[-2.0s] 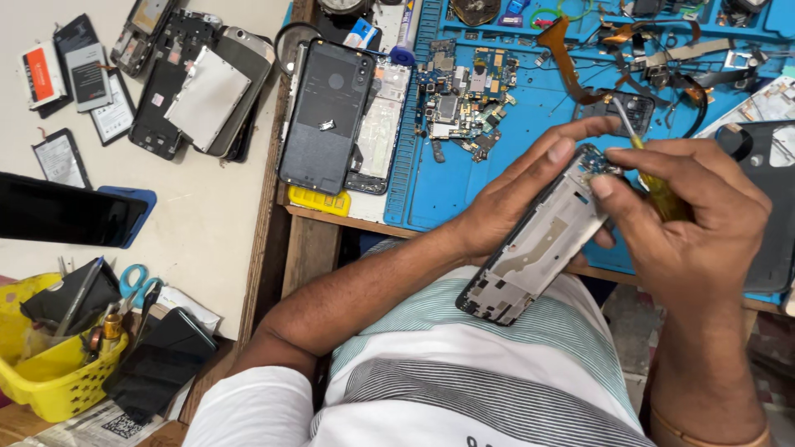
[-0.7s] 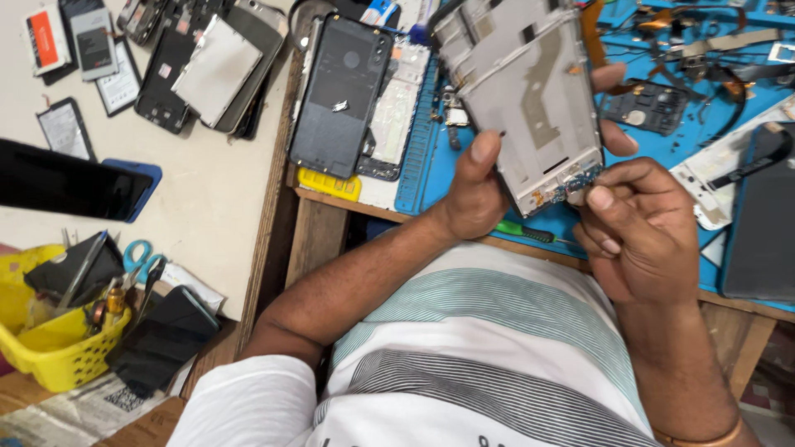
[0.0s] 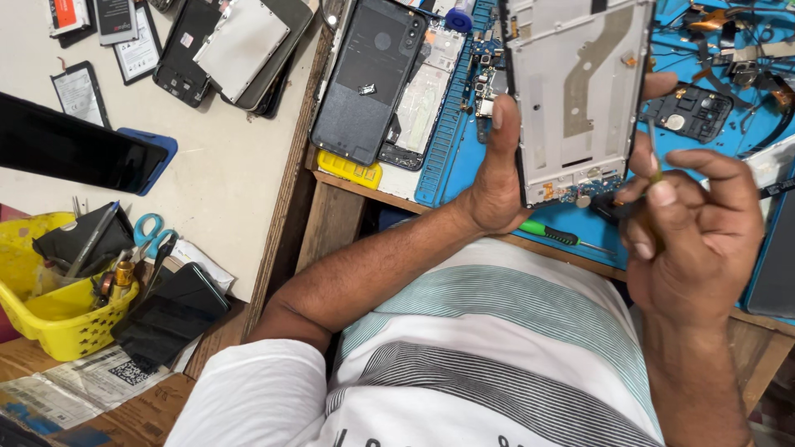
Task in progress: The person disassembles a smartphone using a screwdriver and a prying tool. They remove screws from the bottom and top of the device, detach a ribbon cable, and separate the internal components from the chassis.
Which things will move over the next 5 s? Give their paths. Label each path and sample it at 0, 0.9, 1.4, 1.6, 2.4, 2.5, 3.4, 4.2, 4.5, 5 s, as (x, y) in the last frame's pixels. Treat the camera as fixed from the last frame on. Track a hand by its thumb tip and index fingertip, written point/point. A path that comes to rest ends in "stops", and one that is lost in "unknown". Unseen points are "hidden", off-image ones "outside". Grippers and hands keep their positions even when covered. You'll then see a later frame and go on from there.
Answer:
opened smartphone chassis: (576, 87) (539, 61) (540, 73) (543, 73) (556, 75) (553, 75) (587, 96) (576, 85) (445, 41) (402, 36)
yellow-handled screwdriver: (655, 180) (620, 198) (643, 216) (644, 215) (644, 219) (640, 217) (677, 191) outside (750, 174) (711, 187)
left hand: (489, 104)/(631, 63) (459, 60)/(600, 63) (451, 71)/(606, 70) (453, 72)/(604, 76) (473, 67)/(618, 85) (470, 66)/(615, 89) (514, 118)/(642, 111) (507, 103)/(631, 114) (360, 48)/(505, 21) (311, 42)/(454, 13)
right hand: (663, 191)/(676, 170) (619, 205)/(624, 177) (626, 205)/(640, 188) (626, 207)/(642, 191) (628, 211)/(639, 190) (626, 206)/(636, 190) (630, 195)/(642, 182) (752, 194)/(746, 199) (700, 184)/(713, 194) outside

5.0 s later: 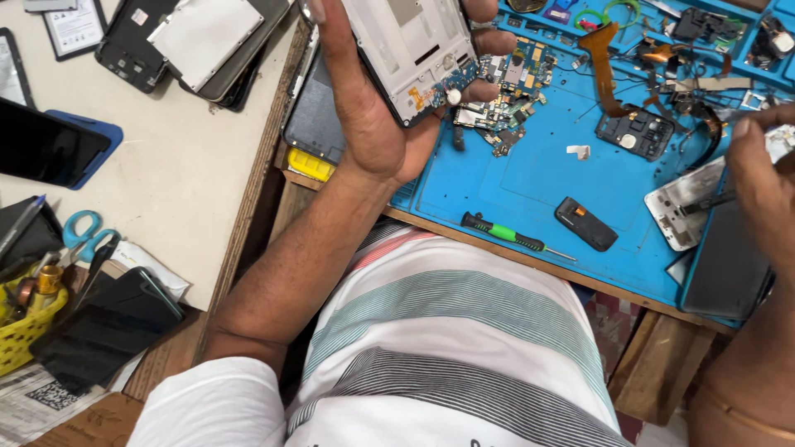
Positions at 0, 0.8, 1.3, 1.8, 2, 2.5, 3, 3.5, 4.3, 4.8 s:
opened smartphone chassis: (407, 27) (529, 92) (530, 100) (565, 107) (568, 108) (510, 105) (508, 107) (511, 110) (523, 102) (518, 102)
yellow-handled screwdriver: (679, 197) (624, 216) (581, 242) (583, 249) (581, 249) (581, 240) (584, 234) (581, 240) (559, 235) (553, 234)
left hand: (309, 24)/(460, 10) (459, 83)/(581, 110) (459, 96)/(576, 99) (485, 132)/(594, 121) (483, 136)/(593, 131) (452, 84)/(565, 114) (438, 78)/(550, 111) (437, 79)/(555, 107) (469, 89)/(572, 90) (462, 100)/(563, 105)
right hand: (744, 135)/(744, 139) (617, 223)/(636, 186) (570, 239)/(577, 210) (567, 243)/(578, 222) (568, 242)/(577, 220) (569, 240)/(580, 210) (567, 226)/(578, 196) (565, 233)/(573, 203) (548, 234)/(547, 207) (546, 242)/(553, 214)

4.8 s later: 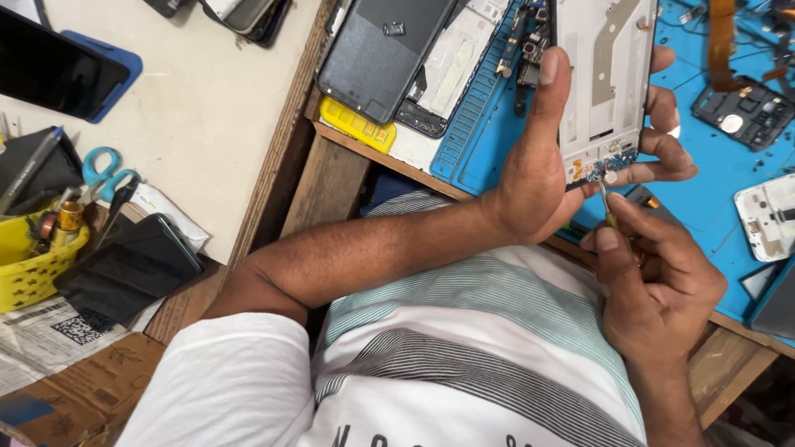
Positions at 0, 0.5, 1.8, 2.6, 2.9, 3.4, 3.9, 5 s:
opened smartphone chassis: (604, 72) (615, 73) (590, 78) (629, 83) (658, 90) (646, 93) (660, 92) (659, 87)
yellow-handled screwdriver: (615, 227) (621, 228) (612, 226) (619, 248) (740, 251) (658, 237) (627, 219) (704, 235)
left hand: (540, 63)/(654, 81) (541, 65)/(661, 87) (528, 57)/(651, 82) (560, 91)/(682, 92) (573, 102)/(692, 120) (575, 82)/(697, 109) (592, 79)/(703, 110) (597, 79)/(700, 122)
right hand: (606, 235)/(619, 206) (606, 230)/(621, 204) (608, 236)/(615, 204) (612, 248)/(623, 226) (701, 258)/(739, 236) (637, 233)/(670, 206) (627, 238)/(639, 220) (679, 247)/(702, 223)

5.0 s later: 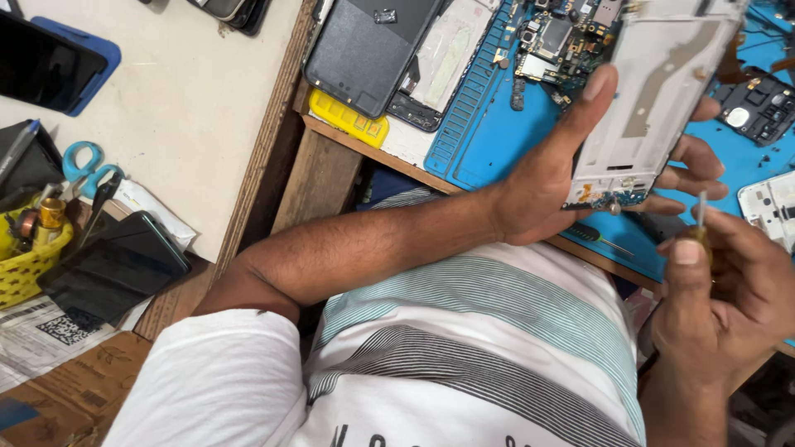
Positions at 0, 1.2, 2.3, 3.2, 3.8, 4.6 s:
opened smartphone chassis: (653, 87) (653, 110) (641, 311) (610, 108) (713, 166) (614, 149)
yellow-handled screwdriver: (701, 236) (655, 253) (706, 206) (731, 214) outside (718, 182)
left hand: (590, 80)/(696, 122) (632, 181)/(680, 140) (617, 340)/(707, 226) (574, 57)/(675, 102) (711, 243)/outside (639, 80)/(631, 90)
right hand: (675, 248)/(699, 223) (623, 242)/(646, 239) (642, 223)/(647, 201) (645, 195)/(694, 179) (701, 224)/(744, 222) (670, 169)/(694, 146)

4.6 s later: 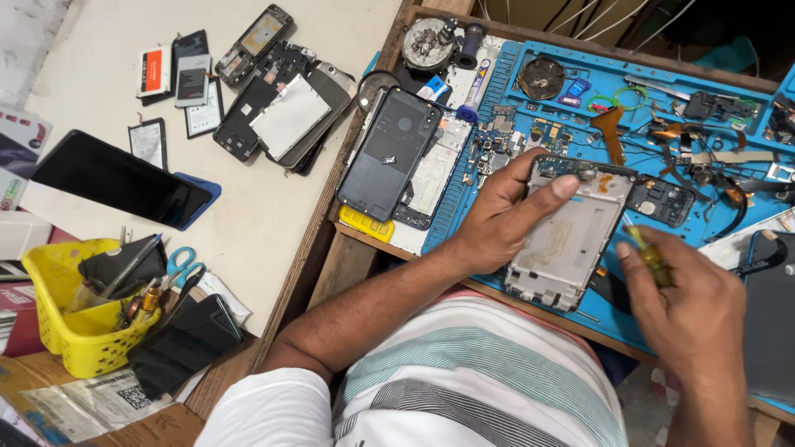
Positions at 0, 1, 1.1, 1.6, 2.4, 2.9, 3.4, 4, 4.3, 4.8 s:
opened smartphone chassis: (568, 233) (571, 297) (569, 297) (588, 300) (593, 312) (592, 298) (590, 300) (596, 306) (599, 306) (638, 290)
yellow-handled screwdriver: (648, 255) (598, 233) stops
left hand: (571, 185)/(573, 191) (594, 222)/(598, 266) (593, 224)/(602, 265) (582, 262)/(592, 291) (588, 267)/(601, 293) (612, 266)/(634, 236) (621, 275)/(640, 235) (634, 303)/(650, 248) (633, 299)/(652, 251) (620, 281)/(647, 265)
right hand: (626, 249)/(642, 231) (638, 287)/(626, 281) (634, 288)/(626, 285) (622, 301)/(628, 289) (632, 316)/(632, 302) (690, 267)/(659, 254) (659, 262)/(674, 240) (643, 257)/(665, 248) (649, 261)/(672, 254) (654, 286)/(699, 285)

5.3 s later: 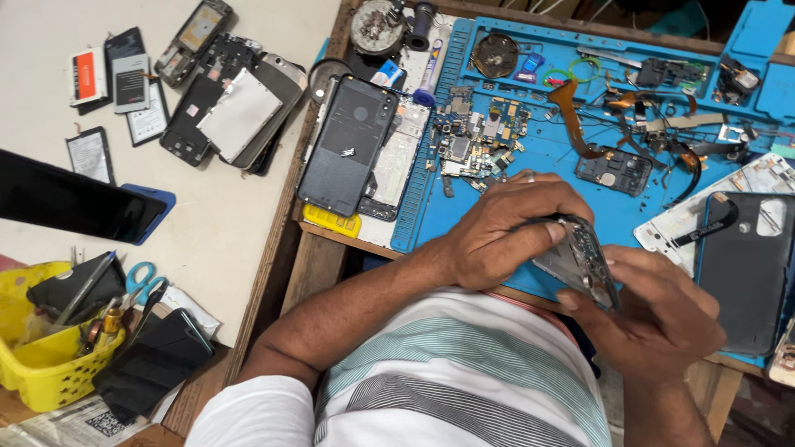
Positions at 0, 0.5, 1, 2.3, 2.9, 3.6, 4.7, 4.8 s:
opened smartphone chassis: (574, 261) (564, 263) (569, 240) (562, 260) (558, 264) (557, 266) (549, 265) (546, 264)
left hand: (553, 233)/(576, 230) (554, 231)/(578, 231) (550, 215)/(576, 203) (581, 215)/(596, 161) (574, 217)/(589, 172) (580, 233)/(595, 184) (566, 219)/(580, 175) (569, 212)/(583, 169)
right hand: (565, 292)/(613, 261) (546, 292)/(600, 260) (579, 264)/(602, 241) (616, 241)/(628, 210) (613, 240)/(627, 199) (616, 232)/(634, 218) (618, 229)/(632, 219) (615, 222)/(623, 218)

